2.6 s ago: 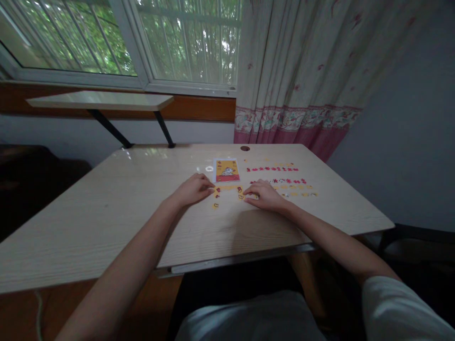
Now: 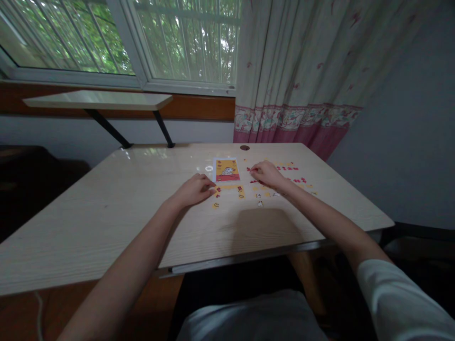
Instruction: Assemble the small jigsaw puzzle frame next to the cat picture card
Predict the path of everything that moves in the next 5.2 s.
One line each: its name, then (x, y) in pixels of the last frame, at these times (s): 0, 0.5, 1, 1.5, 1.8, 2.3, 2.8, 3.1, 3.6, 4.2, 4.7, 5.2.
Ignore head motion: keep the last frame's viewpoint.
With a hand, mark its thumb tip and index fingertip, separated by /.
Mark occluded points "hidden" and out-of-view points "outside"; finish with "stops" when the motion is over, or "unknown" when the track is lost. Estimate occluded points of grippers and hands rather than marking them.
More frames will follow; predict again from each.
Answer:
yellow puzzle piece with red mark: (245, 159) (245, 159) (245, 159) (247, 159) (249, 161) (242, 164) (222, 184) (225, 186) (224, 185) (216, 198) stops
left hand: (214, 191)/(216, 187) (214, 189)/(215, 187) (213, 189)/(215, 187) (213, 189)/(215, 187) (213, 189)/(215, 188) (216, 187)/(218, 186) (224, 186)/(222, 189) (223, 186)/(222, 189) (221, 183)/(221, 187) (212, 190)/(216, 187) (214, 197)/(216, 188) (213, 196)/(215, 187)
right hand: (251, 173)/(250, 173) (248, 160)/(246, 158) (247, 161)/(244, 159) (249, 162)/(247, 160) (251, 162)/(249, 162) (244, 164)/(243, 164) (227, 186)/(227, 183) (230, 187)/(227, 180) (229, 188)/(227, 183) (219, 201)/(218, 197) (220, 199)/(220, 198) (219, 207)/(220, 203)

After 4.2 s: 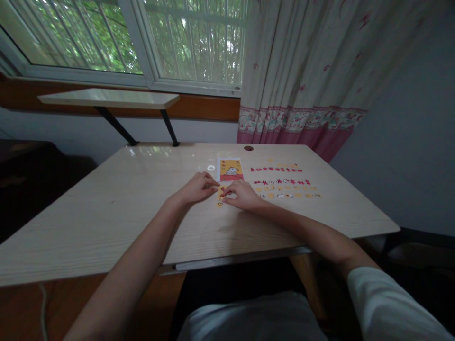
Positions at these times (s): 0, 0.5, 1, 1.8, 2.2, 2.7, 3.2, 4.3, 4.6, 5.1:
left hand: (217, 189)/(220, 186) (218, 196)/(220, 188) (218, 195)/(219, 187) (219, 197)/(219, 186) (219, 197)/(219, 186) (220, 196)/(219, 186) (224, 201)/(223, 184) stops
right hand: (223, 200)/(223, 196) (224, 199)/(224, 198) (223, 206)/(224, 202) (225, 208)/(224, 205) (225, 206)/(225, 202) (232, 196)/(232, 195) (245, 193)/(243, 190) (248, 191)/(246, 185) (248, 193)/(246, 186) (246, 196)/(245, 187)

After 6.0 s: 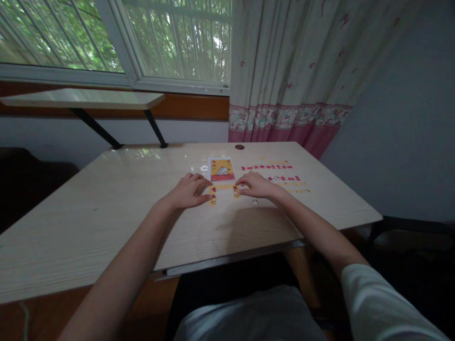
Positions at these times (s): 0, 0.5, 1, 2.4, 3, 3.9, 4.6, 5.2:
yellow puzzle piece with dark red spot: (287, 161) (287, 161) (287, 161) (287, 161) (242, 184) (234, 191) (236, 202) (236, 204)
left hand: (212, 197)/(211, 185) (209, 197)/(210, 186) (208, 196)/(210, 187) (209, 197)/(211, 187) (228, 193)/(228, 190) (231, 190)/(231, 192) (211, 190)/(214, 187) (210, 192)/(213, 187)
right hand: (238, 193)/(236, 185) (252, 176)/(250, 173) (290, 162)/(289, 161) (288, 163)/(289, 163) (245, 185)/(245, 183) (237, 194)/(238, 188) (242, 206)/(243, 202) (242, 207)/(242, 203)

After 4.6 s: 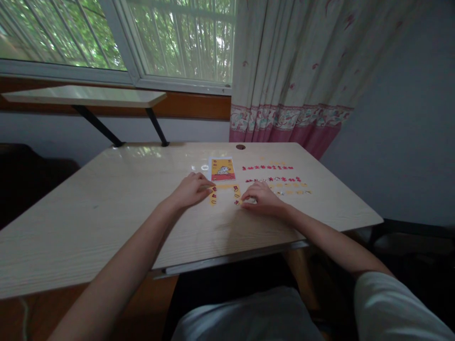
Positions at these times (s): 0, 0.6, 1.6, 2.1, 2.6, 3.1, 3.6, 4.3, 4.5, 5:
right hand: (242, 205)/(243, 202) (242, 207)/(242, 203) (241, 205)/(240, 204) (241, 203)/(241, 201) (241, 207)/(242, 204) (238, 193)/(237, 186) (237, 190)/(236, 184) (239, 204)/(239, 203) (240, 203)/(239, 201) (271, 163)/(269, 164)

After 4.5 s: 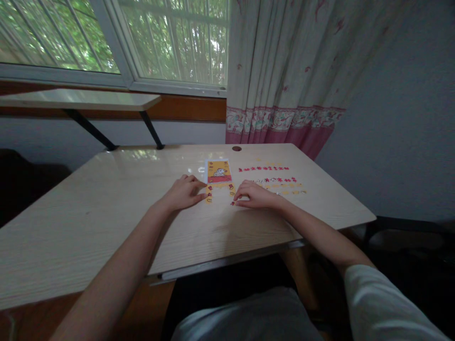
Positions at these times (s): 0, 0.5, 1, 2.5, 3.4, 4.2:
plain yellow puzzle piece: hidden (264, 159) (263, 159) (228, 186) (234, 199) (235, 199)
left hand: (207, 195)/(206, 186) (206, 192)/(206, 185) (205, 191)/(206, 186) (225, 189)/(224, 192) (225, 212)/(231, 208) (227, 214)/(233, 207)
right hand: (236, 205)/(235, 203) (266, 164)/(265, 165) (264, 160)/(262, 157) (231, 189)/(227, 183) (236, 200)/(235, 196) (237, 201)/(236, 198)

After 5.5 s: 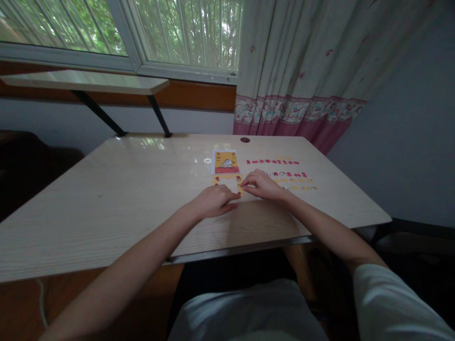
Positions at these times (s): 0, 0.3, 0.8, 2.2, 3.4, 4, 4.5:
left hand: (234, 206)/(239, 198) (235, 205)/(240, 198) (235, 206)/(241, 199) (214, 187)/(215, 176) (214, 183)/(215, 175) stops
right hand: (243, 188)/(241, 188) (243, 188)/(242, 189) (244, 191)/(243, 191) (239, 192)/(238, 178) (261, 167)/(259, 163) (278, 157)/(277, 154) (277, 158)/(276, 157)

